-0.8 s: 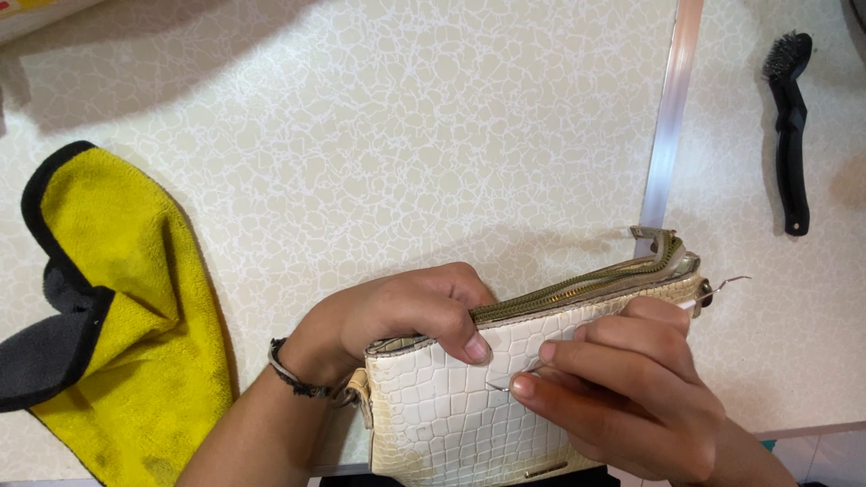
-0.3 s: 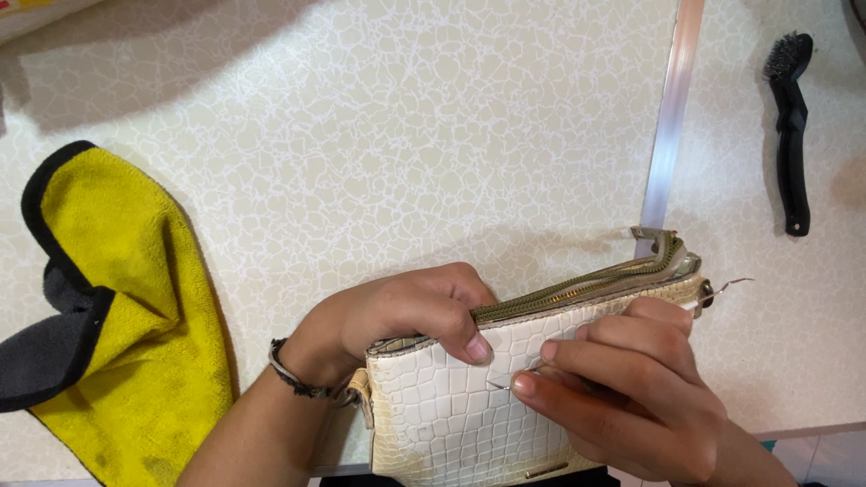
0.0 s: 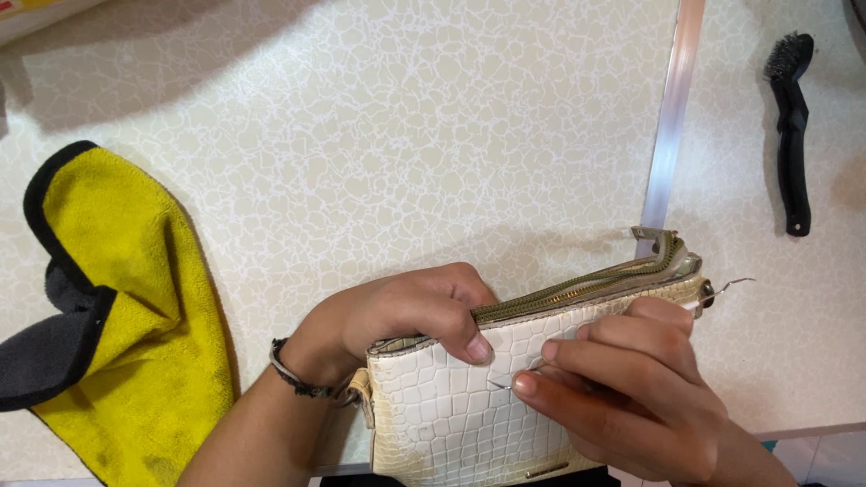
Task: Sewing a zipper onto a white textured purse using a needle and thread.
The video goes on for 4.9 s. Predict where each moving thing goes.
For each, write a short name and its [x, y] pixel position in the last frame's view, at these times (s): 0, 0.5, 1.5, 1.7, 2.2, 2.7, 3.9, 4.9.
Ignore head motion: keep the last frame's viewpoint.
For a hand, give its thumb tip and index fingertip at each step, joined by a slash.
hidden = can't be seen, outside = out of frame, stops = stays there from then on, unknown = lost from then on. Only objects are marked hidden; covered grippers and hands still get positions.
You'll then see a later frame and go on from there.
thin metal needle-like pick: [539, 364] [539, 366] [541, 358] [539, 363] [541, 358] [540, 358] [658, 308] [556, 401]
left hand: [486, 356]/[442, 346] [486, 356]/[445, 347] [485, 355]/[442, 340] [486, 355]/[445, 344] [486, 353]/[443, 343] [486, 355]/[442, 341] [483, 356]/[440, 345] [488, 332]/[446, 338]
right hand: [537, 369]/[524, 377] [540, 369]/[522, 379] [541, 358]/[528, 371] [540, 364]/[524, 376] [545, 363]/[528, 372] [544, 362]/[527, 371] [583, 466]/[495, 407] [584, 383]/[532, 350]

